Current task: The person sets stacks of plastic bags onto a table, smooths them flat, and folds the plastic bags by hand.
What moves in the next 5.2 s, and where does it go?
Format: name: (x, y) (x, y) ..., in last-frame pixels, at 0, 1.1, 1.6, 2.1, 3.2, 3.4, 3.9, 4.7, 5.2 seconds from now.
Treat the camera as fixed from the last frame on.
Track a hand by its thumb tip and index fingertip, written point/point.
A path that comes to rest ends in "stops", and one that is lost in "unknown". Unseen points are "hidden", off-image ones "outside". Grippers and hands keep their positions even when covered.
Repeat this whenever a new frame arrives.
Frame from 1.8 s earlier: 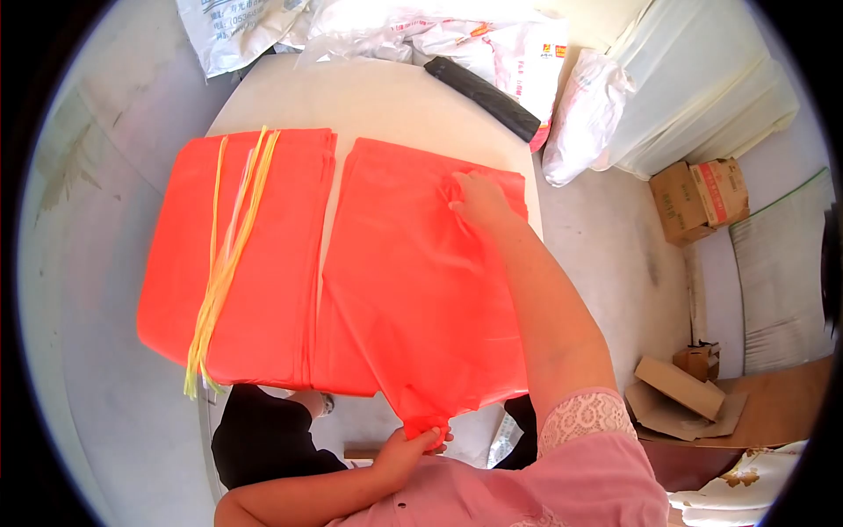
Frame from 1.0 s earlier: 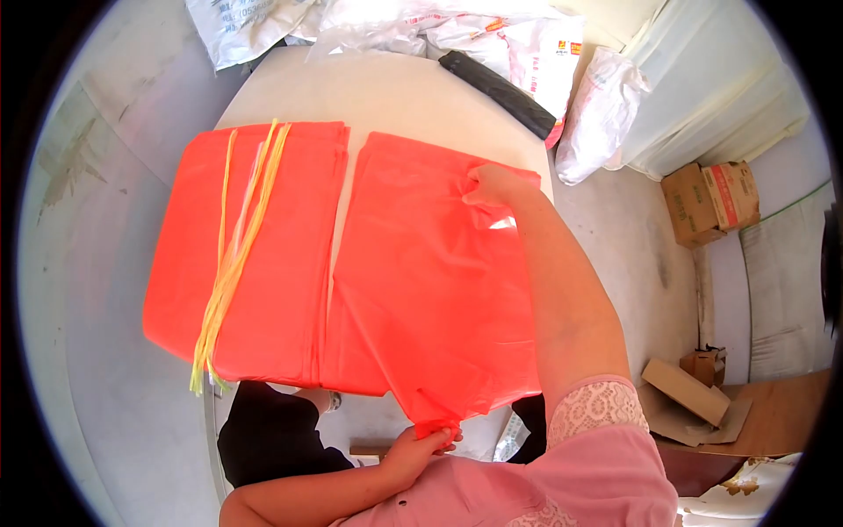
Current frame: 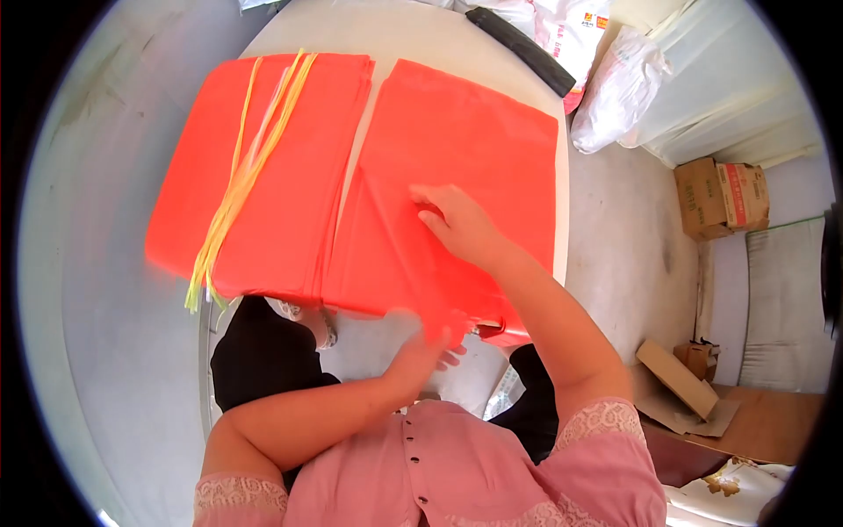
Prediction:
red plastic bag: (448, 204) (436, 204) (442, 213) (440, 207) (449, 210) (458, 217) (458, 217) (474, 224) (473, 223)
right hand: (424, 215)/(415, 190) (377, 245)/(365, 213) (445, 267)/(439, 246) (393, 258)/(384, 223) (471, 287)/(463, 267) (474, 294)/(467, 272) (546, 323)/(539, 316) (523, 337)/(513, 317) (550, 334)/(550, 317)

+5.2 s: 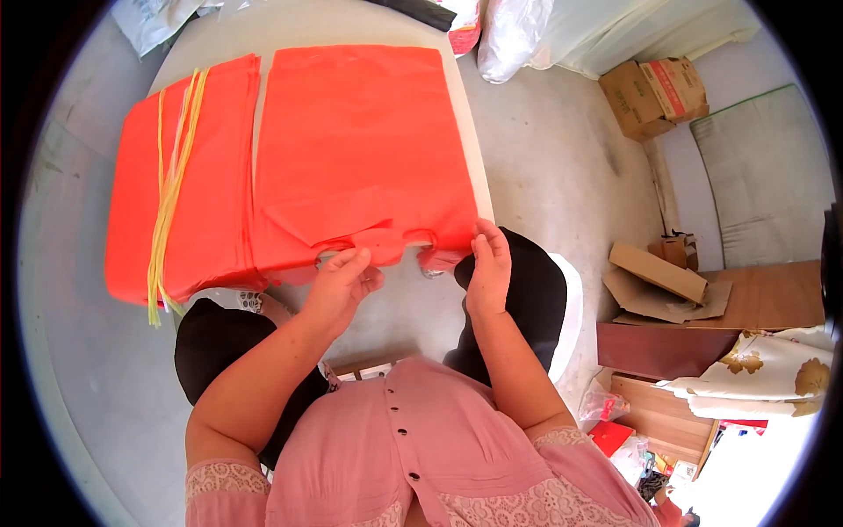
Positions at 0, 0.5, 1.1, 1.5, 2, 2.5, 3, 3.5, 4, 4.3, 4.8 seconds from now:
red plastic bag: (364, 152) (363, 149) (363, 147) (371, 147) (372, 150) (364, 143) (360, 134) (366, 135) (372, 130) (370, 130) (364, 134)
left hand: (363, 248)/(368, 261) (364, 245)/(382, 243) (414, 248)/(415, 256) (449, 247)/(454, 251) (460, 281)/(464, 277) (436, 282)/(427, 237) (390, 223)/(383, 193) (374, 206)/(374, 197) (359, 185)/(355, 165) (364, 186)/(364, 166) (360, 210)/(365, 188)
right hand: (480, 236)/(477, 221) (477, 198)/(478, 182) (482, 196)/(478, 182) (495, 193)/(488, 182) (469, 258)/(471, 235) (440, 216)/(432, 225) (393, 169)/(385, 198) (416, 199)/(411, 178) (412, 189)/(409, 185) (397, 199)/(391, 193) (385, 199)/(375, 186)

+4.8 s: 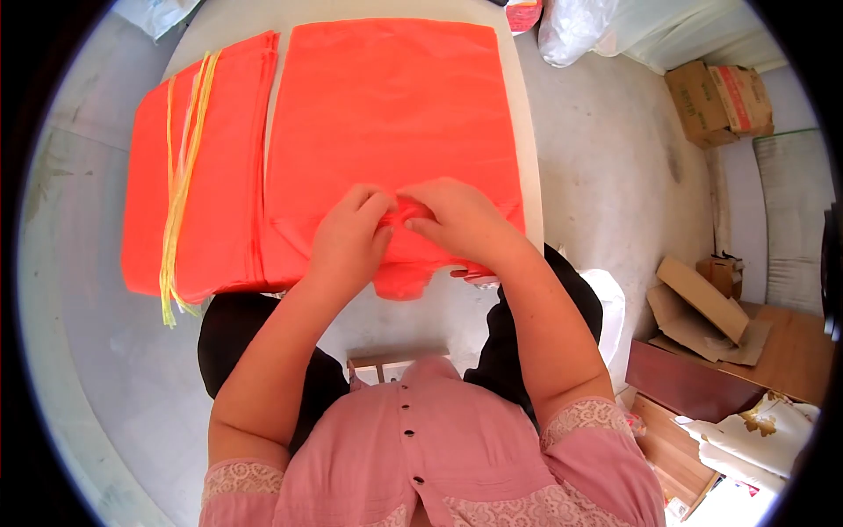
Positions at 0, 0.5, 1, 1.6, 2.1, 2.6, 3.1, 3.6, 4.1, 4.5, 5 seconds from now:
left hand: (384, 229)/(390, 204) (385, 224)/(396, 214) (383, 225)/(392, 213) (368, 230)/(386, 216) (378, 233)/(380, 216) (371, 234)/(379, 221) (367, 258)/(385, 213) (358, 256)/(380, 213) (317, 252)/(319, 225) (314, 233)/(304, 227) (309, 220)/(295, 216)
right hand: (414, 217)/(405, 198) (469, 237)/(464, 226) (418, 286)/(398, 284) (411, 239)/(412, 235) (399, 226)/(404, 221) (426, 255)/(405, 235) (431, 252)/(405, 224) (431, 242)/(405, 214) (447, 227)/(427, 219) (441, 201)/(436, 198) (477, 201)/(480, 173)

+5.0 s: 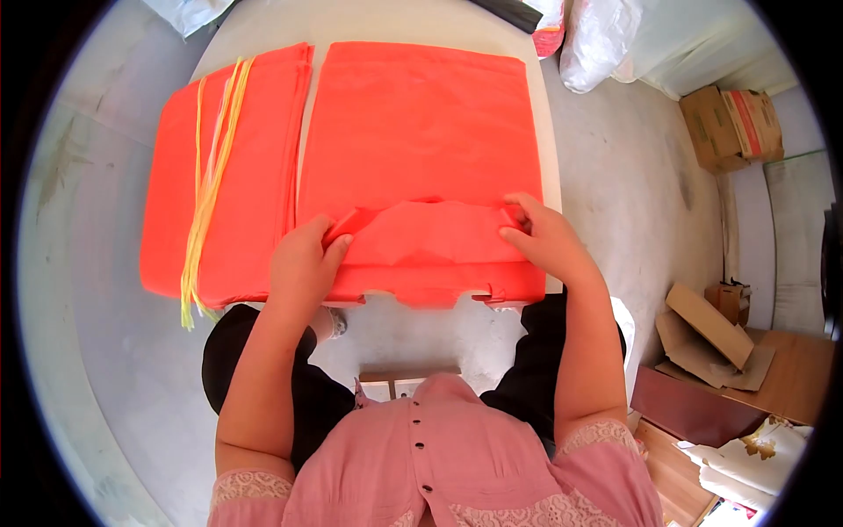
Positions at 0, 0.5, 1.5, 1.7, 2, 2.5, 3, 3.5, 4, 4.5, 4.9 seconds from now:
red plastic bag: (421, 155) (426, 160) (421, 158) (420, 155) (420, 151) (427, 152) (425, 149) (425, 146) (430, 167) stops
left hand: (343, 238)/(328, 233) (337, 235)/(328, 225) (338, 239)/(326, 229) (358, 256)/(357, 225) (346, 268)/(367, 226) (326, 263)/(355, 220) (326, 261)/(351, 219) (325, 254)/(336, 231) (329, 201)/(315, 191) (321, 209)/(309, 189) (319, 208)/(308, 188)
right hand: (506, 230)/(509, 203) (522, 230)/(524, 209) (425, 209)/(424, 193) (429, 247)/(416, 218) (473, 266)/(452, 225) (517, 254)/(492, 221) (523, 252)/(495, 216) (532, 245)/(519, 219) (546, 217)/(552, 188) (543, 219)/(545, 200) (544, 208)/(533, 201)

